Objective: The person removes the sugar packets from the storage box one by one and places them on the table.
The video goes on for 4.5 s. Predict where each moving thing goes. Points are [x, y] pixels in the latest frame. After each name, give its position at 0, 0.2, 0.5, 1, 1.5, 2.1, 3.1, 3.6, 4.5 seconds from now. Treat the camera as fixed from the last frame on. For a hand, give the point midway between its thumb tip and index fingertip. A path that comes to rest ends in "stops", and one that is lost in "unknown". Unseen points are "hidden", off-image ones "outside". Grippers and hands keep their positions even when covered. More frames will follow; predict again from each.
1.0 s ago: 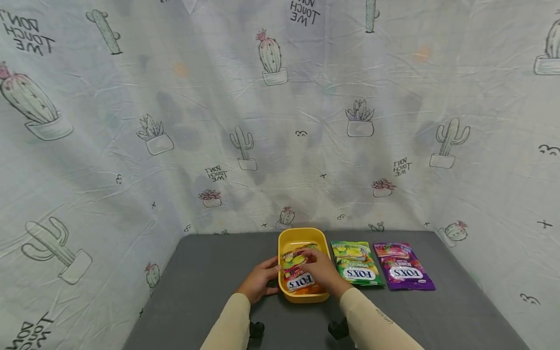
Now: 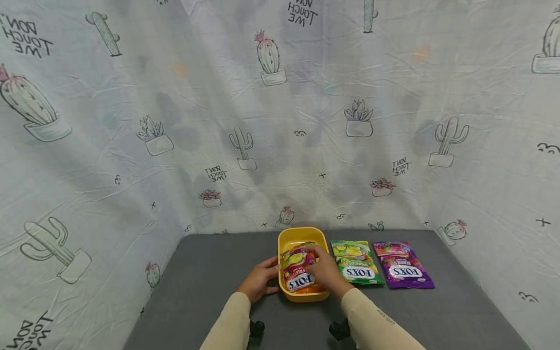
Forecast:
orange Fox's candy packet: [300, 268] [300, 268] [300, 268] [304, 266] [309, 262] [318, 253] [337, 254] [349, 257] [357, 282]
right hand: [303, 260] [302, 260] [304, 259] [309, 254] [315, 248] [327, 239] [347, 241] [359, 245] [368, 268]

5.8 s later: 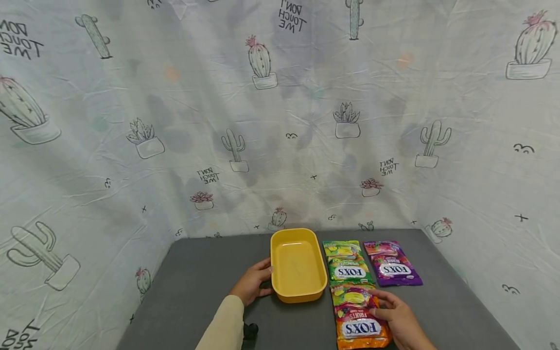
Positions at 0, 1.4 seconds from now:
right hand: [369, 303] [375, 284]

